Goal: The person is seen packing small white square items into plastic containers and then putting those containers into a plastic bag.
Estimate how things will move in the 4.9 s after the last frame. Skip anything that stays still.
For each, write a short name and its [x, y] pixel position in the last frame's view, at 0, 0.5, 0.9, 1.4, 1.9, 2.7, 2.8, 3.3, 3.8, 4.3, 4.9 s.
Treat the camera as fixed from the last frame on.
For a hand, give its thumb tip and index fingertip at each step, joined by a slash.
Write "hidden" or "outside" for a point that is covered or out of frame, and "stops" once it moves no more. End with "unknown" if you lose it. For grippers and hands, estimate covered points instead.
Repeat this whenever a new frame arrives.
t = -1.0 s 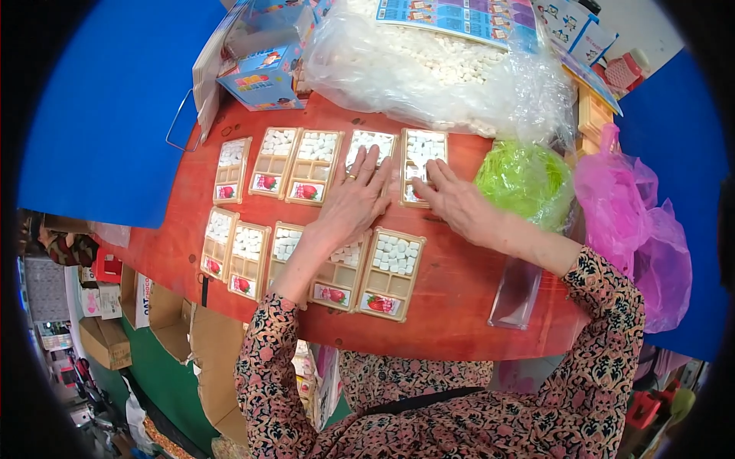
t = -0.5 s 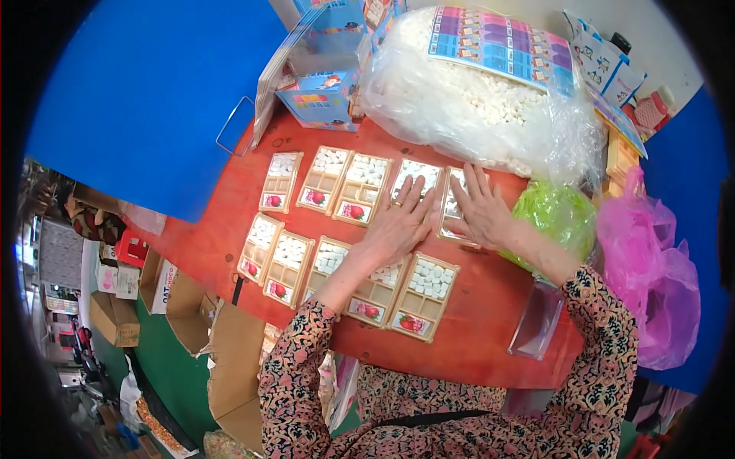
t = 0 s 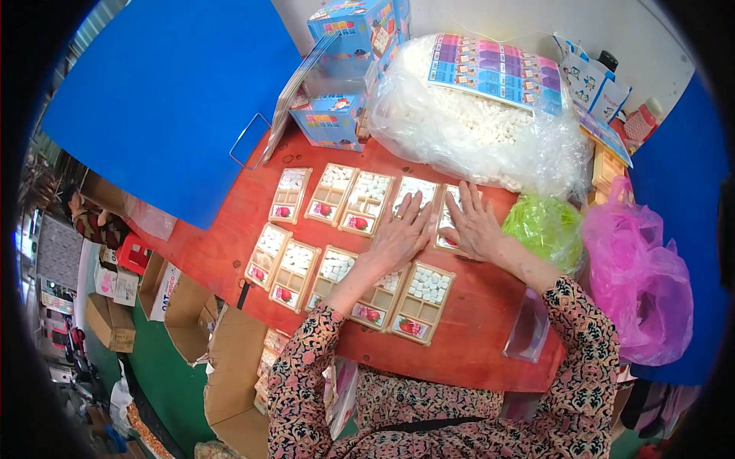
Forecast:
left hand: [429, 233]/[427, 203] [407, 229]/[406, 192] [420, 260]/[416, 259] [385, 308]/[382, 309] [322, 275]/[365, 263] [259, 363]/[267, 344] [239, 371]/[246, 350] [148, 334]/[134, 321] [254, 273]/[241, 255] [278, 257]/[259, 238] [378, 312]/[379, 270]
right hand: [442, 234]/[451, 194] [442, 231]/[449, 192] [456, 259]/[458, 232] [586, 217]/[589, 192] [505, 250]/[503, 222] [294, 351]/[282, 331] [245, 375]/[224, 359] [151, 305]/[157, 305] [217, 361]/[223, 360] [370, 316]/[372, 274] [398, 323]/[408, 278]

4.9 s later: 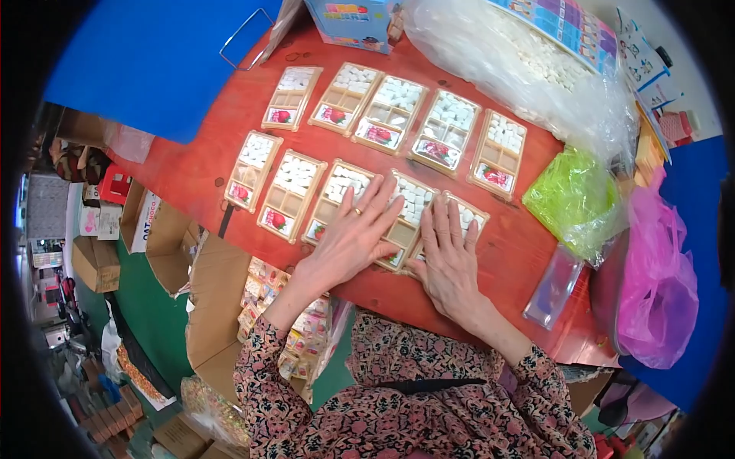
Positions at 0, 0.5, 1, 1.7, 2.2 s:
right hand: [411, 262]/[431, 210] [404, 261]/[433, 209] [407, 262]/[437, 211] [406, 258]/[432, 206] [666, 161]/[668, 149]

